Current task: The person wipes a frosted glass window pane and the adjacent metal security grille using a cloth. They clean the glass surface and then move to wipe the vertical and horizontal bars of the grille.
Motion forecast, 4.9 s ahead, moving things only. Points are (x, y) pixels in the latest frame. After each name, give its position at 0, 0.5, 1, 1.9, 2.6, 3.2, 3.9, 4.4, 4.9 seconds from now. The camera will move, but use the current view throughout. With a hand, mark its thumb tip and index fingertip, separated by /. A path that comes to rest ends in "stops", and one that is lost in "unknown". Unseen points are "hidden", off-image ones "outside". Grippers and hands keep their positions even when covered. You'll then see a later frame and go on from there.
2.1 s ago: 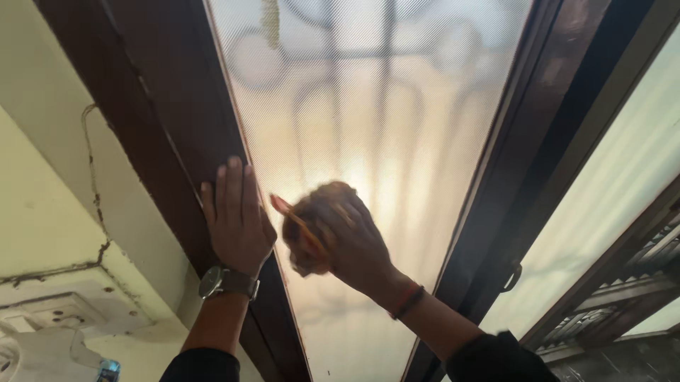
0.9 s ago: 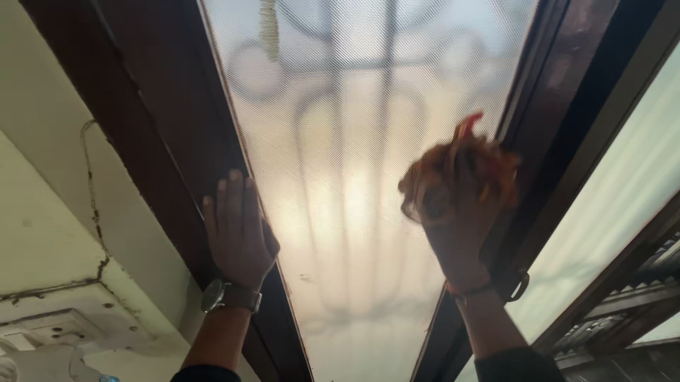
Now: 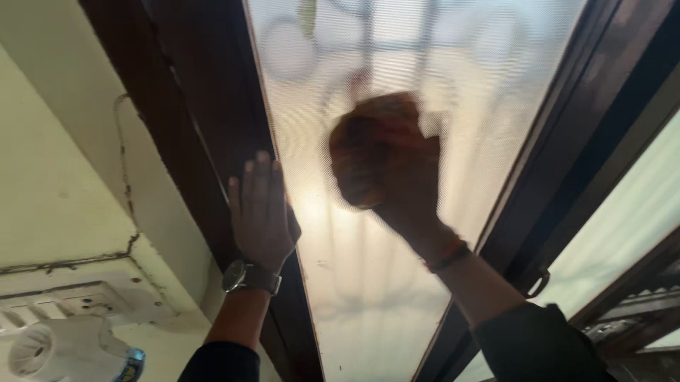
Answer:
orange-red cleaning cloth: (374, 149) (514, 137) (304, 134) (446, 128) (507, 145) (481, 146) (369, 178) (343, 172) (387, 179)
right hand: (371, 151)/(357, 132) (461, 157)/(494, 115) (283, 162)/(293, 101) (415, 163)/(419, 125) (493, 167)/(492, 137) (462, 174)/(452, 145) (378, 180)/(358, 164) (352, 181)/(336, 161) (396, 189)/(379, 169)

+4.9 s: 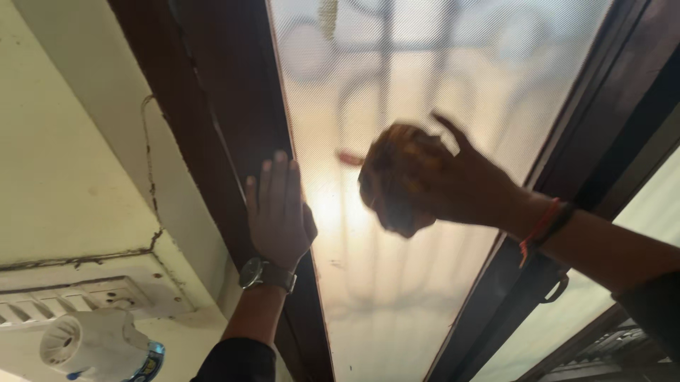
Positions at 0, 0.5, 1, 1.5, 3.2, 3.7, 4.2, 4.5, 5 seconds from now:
orange-red cleaning cloth: (404, 177) (510, 131) (530, 137) (485, 123) (360, 210) (360, 224) (430, 208) (348, 244) (368, 209)
right hand: (413, 188)/(396, 167) (508, 153)/(504, 130) (522, 165)/(517, 137) (481, 160)/(477, 129) (407, 203)/(410, 200) (379, 217)/(388, 202) (438, 217)/(419, 193) (340, 246)/(354, 217) (365, 217)/(357, 186)

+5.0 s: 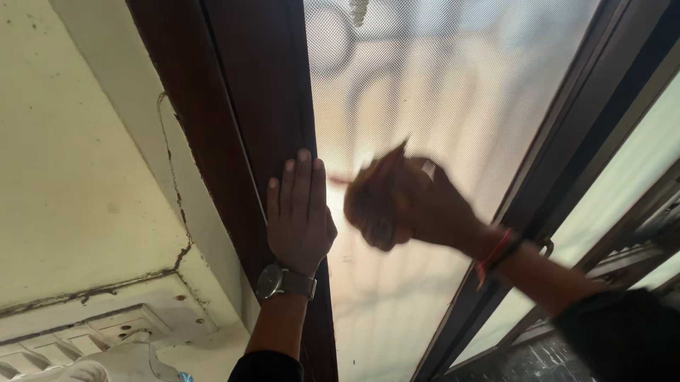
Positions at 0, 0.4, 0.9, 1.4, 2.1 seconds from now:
orange-red cleaning cloth: (385, 199) (383, 212) (526, 148) (500, 164) (511, 137)
left hand: (313, 195)/(314, 160) (315, 194)/(310, 162) (320, 191)/(304, 163) stops
right hand: (381, 208)/(373, 178) (381, 213)/(355, 193) (502, 145)/(520, 125) (596, 120)/(554, 116) (482, 150)/(497, 133)

